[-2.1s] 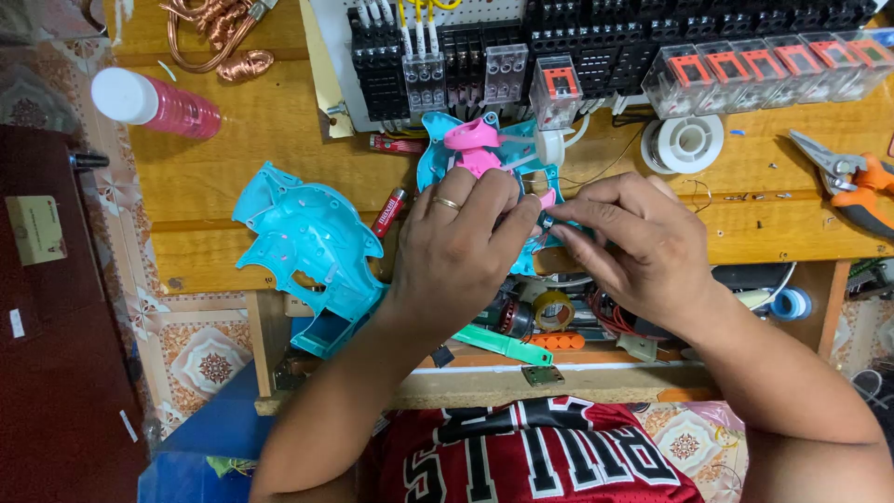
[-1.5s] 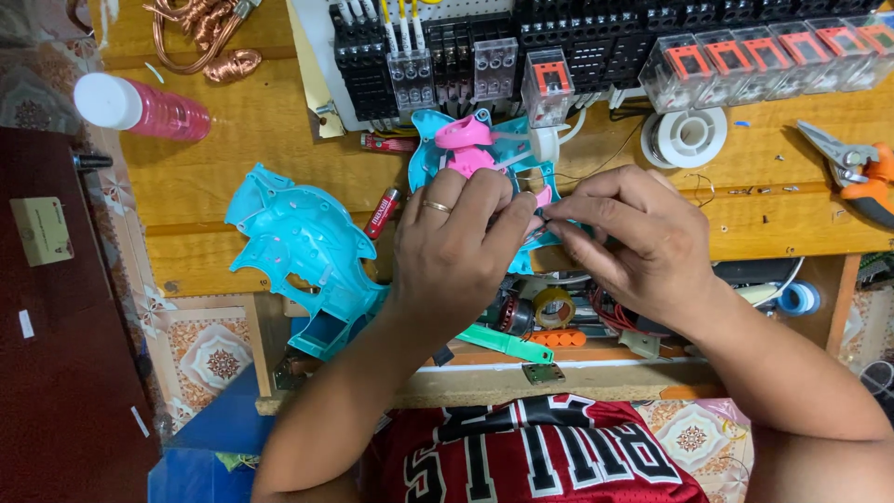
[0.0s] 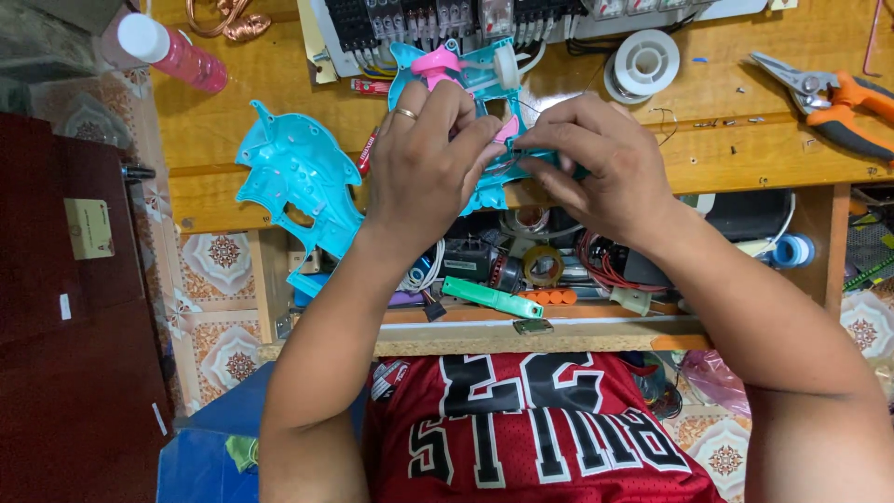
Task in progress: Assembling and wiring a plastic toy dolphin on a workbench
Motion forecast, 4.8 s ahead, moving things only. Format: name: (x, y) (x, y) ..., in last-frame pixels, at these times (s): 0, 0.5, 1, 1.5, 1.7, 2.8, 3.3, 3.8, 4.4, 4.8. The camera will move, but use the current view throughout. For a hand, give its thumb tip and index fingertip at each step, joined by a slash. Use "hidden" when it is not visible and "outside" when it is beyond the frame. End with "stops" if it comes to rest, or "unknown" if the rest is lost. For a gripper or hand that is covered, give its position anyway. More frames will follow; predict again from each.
orange-handled cutters: (824, 98) (824, 98) (824, 98) (824, 98) (824, 98) (773, 184) (575, 255) (553, 243) (542, 242) (540, 240)
thin wire with metal battery contact: (511, 145) (516, 144) (494, 167) (472, 190) (465, 187) (497, 197) (499, 197) (490, 198) (493, 202) (498, 204)
left hand: (502, 134)/(487, 125) (506, 141)/(504, 120) (518, 169)/(521, 144) (464, 200)/(473, 184) (458, 195)/(460, 190) (495, 210)/(491, 197) (492, 205)/(487, 199) (485, 201)/(479, 197) (492, 208)/(483, 206) (494, 213)/(488, 207)
right hand: (523, 157)/(520, 142) (523, 156)/(520, 133) (511, 170)/(502, 162) (671, 122)/(674, 67) (797, 100)/(840, 60) (816, 198)/(749, 166) (563, 280)/(543, 243) (563, 266)/(554, 214) (554, 262)/(551, 207) (553, 260)/(555, 206)

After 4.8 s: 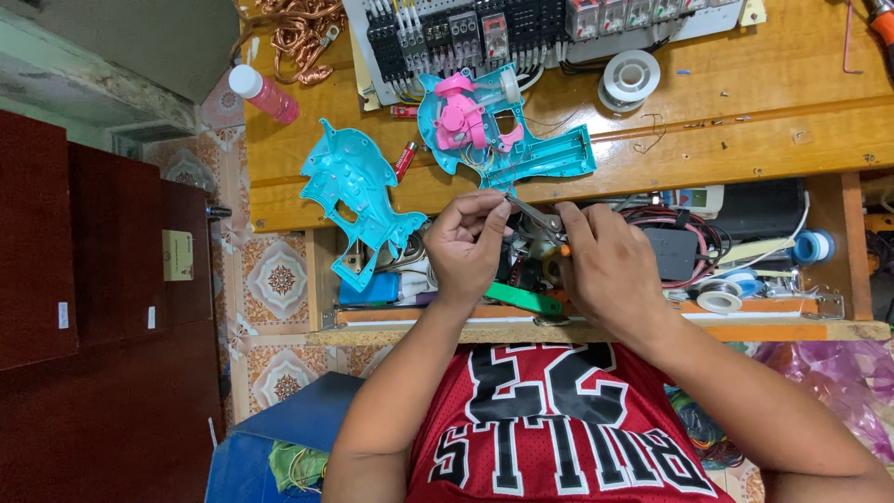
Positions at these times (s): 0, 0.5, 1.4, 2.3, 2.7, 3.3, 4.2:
orange-handled cutters: (550, 233) (550, 241) (558, 253) (557, 244) (558, 241) (560, 243) (555, 248)
right hand: (565, 254)/(562, 202) (559, 268)/(551, 217) (568, 274)/(548, 238) (566, 270)/(552, 223) (568, 265)/(555, 219) (571, 269)/(561, 226) (565, 273)/(556, 227)

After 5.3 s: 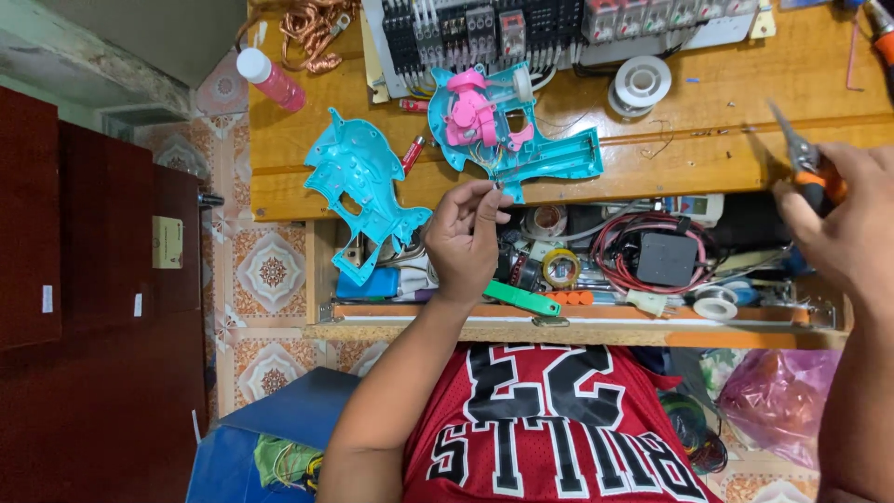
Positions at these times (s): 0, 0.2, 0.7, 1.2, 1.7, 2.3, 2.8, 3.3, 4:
orange-handled cutters: (810, 168) (793, 143) (783, 129) (792, 144) stops
thin wire with metal battery contact: (496, 187) (493, 179) (518, 149) (535, 132) (526, 141) (519, 148) (525, 150) (512, 153) (521, 152)
left hand: (495, 197)/(491, 187) (491, 194)/(488, 178) (516, 156)/(516, 149) (532, 125)/(522, 139) (521, 132)/(520, 111) (513, 161)/(515, 142) (515, 159)/(518, 146) (493, 152)/(501, 138) (513, 168)/(511, 160)
right hand: (788, 193)/(812, 152) (752, 168)/(805, 138) (747, 156)/(795, 108) (544, 141)/(534, 124) (529, 140)/(524, 134) (533, 139)/(525, 137) (533, 143)/(534, 140) (532, 151)/(530, 149) (537, 142)/(528, 136)

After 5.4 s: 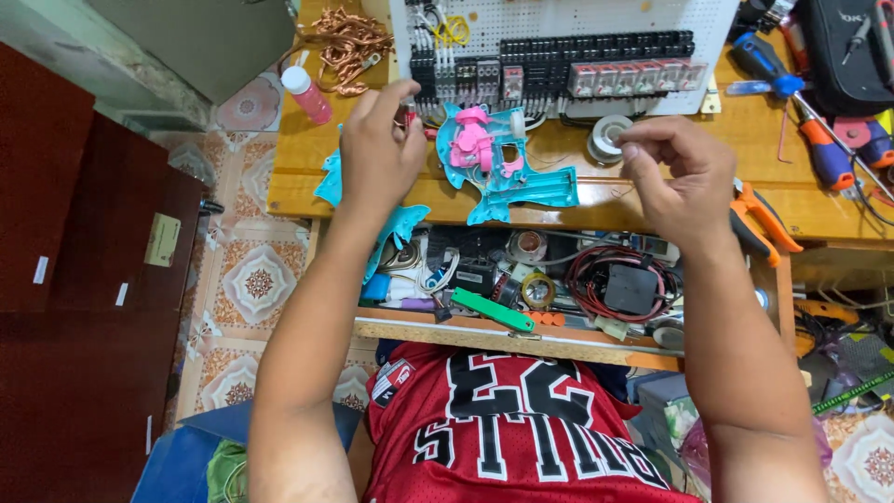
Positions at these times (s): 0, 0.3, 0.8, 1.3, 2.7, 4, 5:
red AA battery: (409, 120) (532, 196) (569, 173) hidden (551, 181) stops
left hand: (411, 124)/(418, 90) (524, 192)/(523, 173) (507, 183)/(506, 171) (503, 183)/(510, 176) (501, 181)/(507, 175) (429, 143)/(432, 140) (436, 167)/(440, 137)
right hand: (630, 143)/(623, 138) (538, 204)/(537, 181) (557, 177)/(561, 160) (534, 188)/(528, 173) (532, 181)/(531, 176) (569, 160)/(570, 162) (572, 159)/(573, 163)

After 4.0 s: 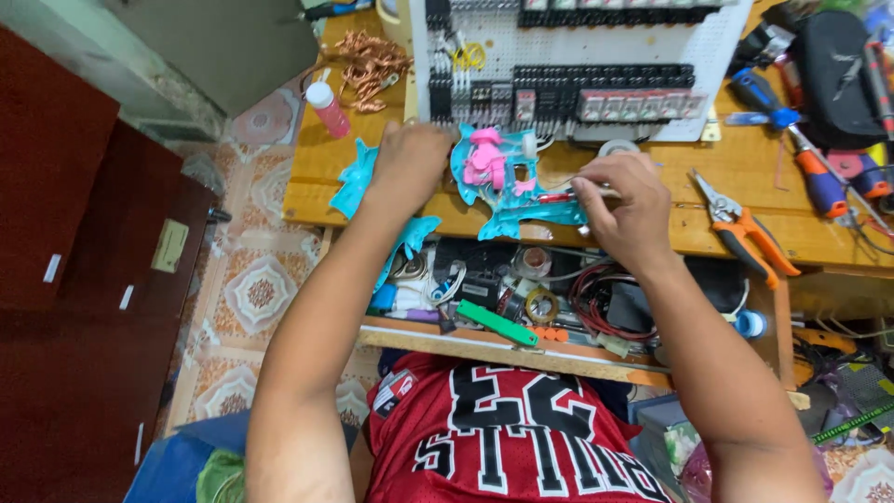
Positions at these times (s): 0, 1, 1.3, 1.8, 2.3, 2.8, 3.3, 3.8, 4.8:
red AA battery: hidden hidden hidden (446, 141) (528, 225) (545, 214) (521, 212) stops
red AA battery: hidden hidden hidden hidden (499, 226) (484, 223) (470, 221) (466, 221) (538, 245)
left hand: (441, 157)/(444, 154) (446, 180)/(451, 151) (446, 176)/(449, 157) (418, 155)/(420, 134) (511, 235)/(520, 221) (487, 225)/(487, 206) (482, 221)/(478, 206) (484, 220)/(473, 207) (544, 260)/(535, 207)
right hand: (576, 175)/(577, 178) (579, 175)/(579, 179) (578, 177)/(578, 180) (577, 180)/(578, 182) (540, 224)/(537, 213) (559, 218)/(561, 208) (534, 217)/(537, 214) (535, 220)/(534, 214) (542, 251)/(542, 238)

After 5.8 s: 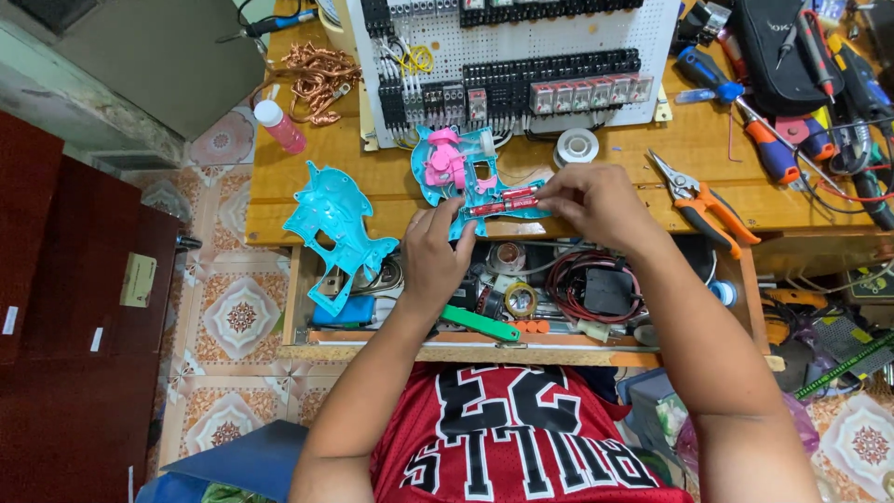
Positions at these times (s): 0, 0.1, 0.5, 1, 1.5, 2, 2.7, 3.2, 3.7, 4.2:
right hand: (540, 206)/(539, 198) (534, 205)/(535, 198) (537, 206)/(536, 194) (504, 198)/(500, 184) (501, 198)/(497, 192) (503, 196)/(498, 190) (505, 196)/(498, 179) (508, 193)/(504, 187) (506, 195)/(501, 184) (505, 200)/(502, 194)

